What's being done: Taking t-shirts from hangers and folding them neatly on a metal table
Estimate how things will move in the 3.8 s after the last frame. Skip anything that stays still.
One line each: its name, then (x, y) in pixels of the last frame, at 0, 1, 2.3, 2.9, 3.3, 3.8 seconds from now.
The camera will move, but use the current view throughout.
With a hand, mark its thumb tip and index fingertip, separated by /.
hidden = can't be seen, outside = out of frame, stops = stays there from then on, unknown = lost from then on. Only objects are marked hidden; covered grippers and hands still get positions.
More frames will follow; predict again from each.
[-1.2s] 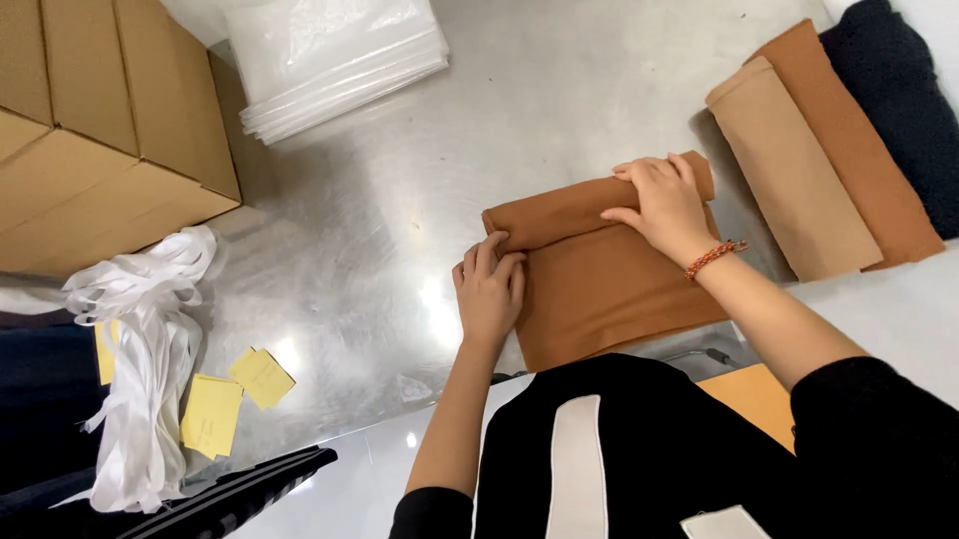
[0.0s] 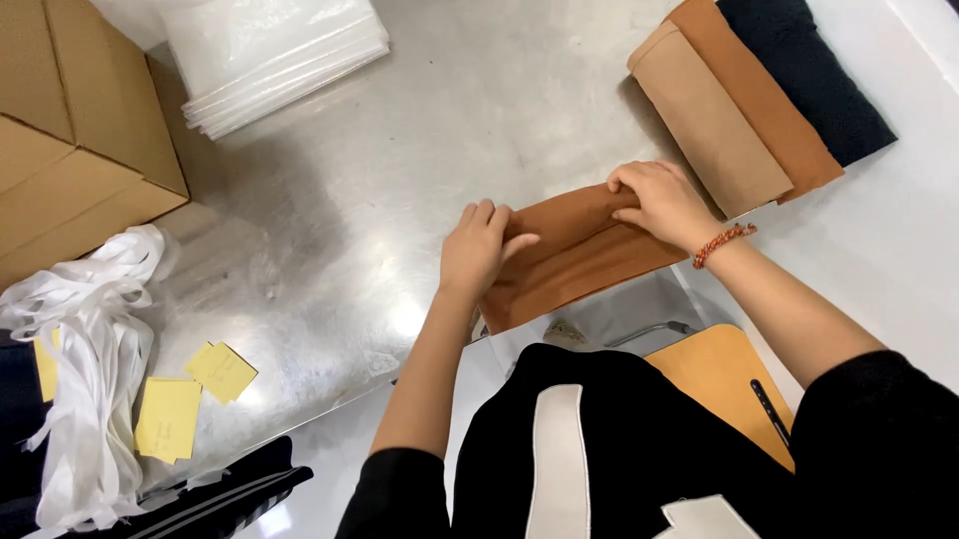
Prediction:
rust-brown t-shirt: (577, 252) (544, 211) (700, 129) (799, 52) (795, 31) hidden
left hand: (538, 245)/(505, 226) (485, 236)/(481, 200) (628, 107)/(585, 78) outside (720, 6)/outside (365, 215)/(362, 206)
right hand: (617, 217)/(615, 192) (591, 211)/(590, 175) (777, 152)/(817, 136) (840, 101)/(867, 121) (768, 8)/outside (495, 119)/(480, 86)

